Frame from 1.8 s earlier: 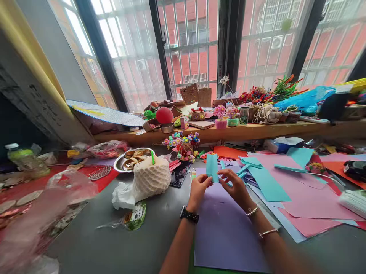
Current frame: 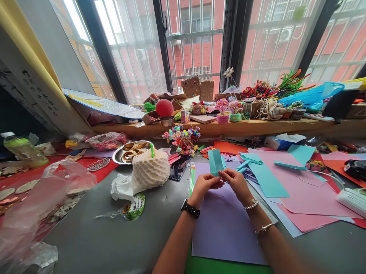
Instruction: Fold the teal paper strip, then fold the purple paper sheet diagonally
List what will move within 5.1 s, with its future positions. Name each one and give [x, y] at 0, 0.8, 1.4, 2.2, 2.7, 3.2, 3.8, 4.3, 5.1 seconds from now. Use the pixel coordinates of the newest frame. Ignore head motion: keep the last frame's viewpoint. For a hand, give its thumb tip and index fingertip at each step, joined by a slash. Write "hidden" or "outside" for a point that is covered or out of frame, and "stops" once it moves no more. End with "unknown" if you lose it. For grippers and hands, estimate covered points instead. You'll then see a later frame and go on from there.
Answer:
folded teal paper strip: [216, 163] [210, 162] [210, 163] [212, 165] [220, 174] [219, 178] [217, 181] [215, 181] [219, 184]
left hand: [223, 176]/[222, 180] [215, 173]/[217, 173] [216, 173]/[217, 175] [218, 174]/[218, 175] [223, 182]/[222, 183] [219, 175]/[219, 175] [214, 171]/[217, 175] [213, 169]/[214, 178] [221, 176]/[219, 183]
right hand: [220, 172]/[222, 179] [216, 175]/[218, 181] [216, 176]/[218, 180] [219, 171]/[220, 181] [223, 170]/[222, 172] [223, 170]/[223, 167] [221, 174]/[214, 167] [220, 175]/[213, 168] [221, 171]/[220, 174]

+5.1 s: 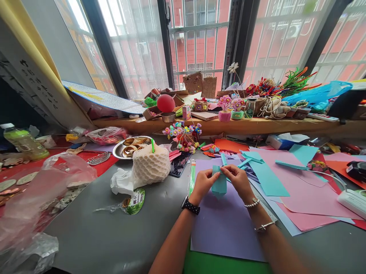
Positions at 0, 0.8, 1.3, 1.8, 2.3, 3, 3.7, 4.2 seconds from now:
folded teal paper strip: [219, 181] [221, 182] [217, 180] [216, 180] [219, 163] [213, 161] [214, 163] [217, 163]
left hand: [222, 173]/[219, 180] [223, 175]/[220, 183] [218, 173]/[213, 180] [217, 173]/[213, 180] [215, 167]/[208, 160] [217, 168]/[215, 173] [212, 166]/[211, 171] [215, 167]/[213, 173]
right hand: [222, 169]/[221, 171] [223, 168]/[222, 172] [221, 170]/[223, 177] [221, 169]/[222, 176] [230, 163]/[231, 167] [220, 169]/[224, 177] [219, 173]/[215, 173] [218, 172]/[217, 176]

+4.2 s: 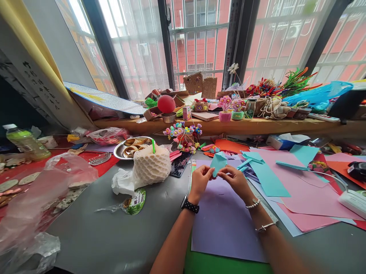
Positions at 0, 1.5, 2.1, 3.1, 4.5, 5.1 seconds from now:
folded teal paper strip: [218, 164] [218, 162] [212, 162] [214, 166] [204, 162] [213, 171]
left hand: [215, 168]/[214, 173] [222, 174]/[214, 170] [217, 171]/[211, 167] [219, 172]/[211, 166] [212, 167]/[206, 164] [208, 166]/[205, 166]
right hand: [219, 173]/[218, 176] [221, 170]/[223, 176] [216, 173]/[217, 178] [224, 167]/[222, 175] [219, 171]/[218, 174] [222, 171]/[222, 173]

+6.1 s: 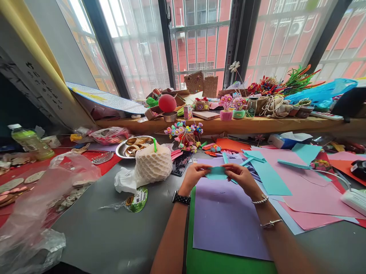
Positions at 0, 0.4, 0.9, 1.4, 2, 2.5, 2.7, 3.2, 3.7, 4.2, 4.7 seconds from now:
right hand: [225, 171]/[221, 168] [226, 171]/[221, 169] [224, 171]/[220, 168] [221, 171]/[219, 172] [221, 171]/[220, 174] [220, 172]/[219, 175] [220, 171]/[219, 175] [221, 171]/[221, 175] stops

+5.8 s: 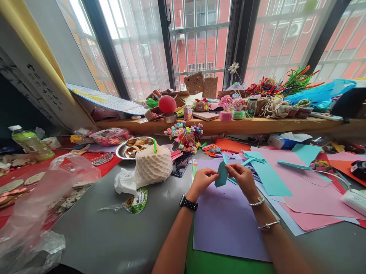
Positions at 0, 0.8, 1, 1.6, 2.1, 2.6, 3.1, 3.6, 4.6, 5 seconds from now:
folded teal paper strip: [222, 174] [215, 169] [215, 170] [216, 170] [217, 172] [216, 172] [217, 174] [218, 176] [217, 176] [216, 172]
left hand: [220, 176]/[219, 177] [211, 166]/[209, 161] [212, 169]/[210, 167] [212, 169]/[213, 166] [213, 167]/[213, 168] [216, 173]/[214, 168] [217, 174]/[214, 168] [219, 176]/[218, 173] [215, 172]/[213, 173] [214, 166]/[208, 164]
right hand: [227, 166]/[225, 170] [222, 172]/[221, 173] [223, 171]/[222, 172] [225, 170]/[220, 167] [225, 171]/[220, 168] [223, 169]/[218, 168] [220, 172]/[219, 174] stops

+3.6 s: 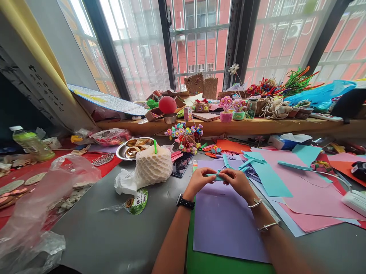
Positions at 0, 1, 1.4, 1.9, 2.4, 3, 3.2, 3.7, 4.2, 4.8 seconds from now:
left hand: [219, 177]/[218, 174] [216, 173]/[213, 173] [214, 167]/[209, 164] [220, 173]/[219, 174] [223, 176]/[222, 179] [223, 178]/[222, 179] [223, 177]/[222, 180] [220, 172]/[218, 176] [219, 172]/[217, 177] [217, 169]/[215, 174]

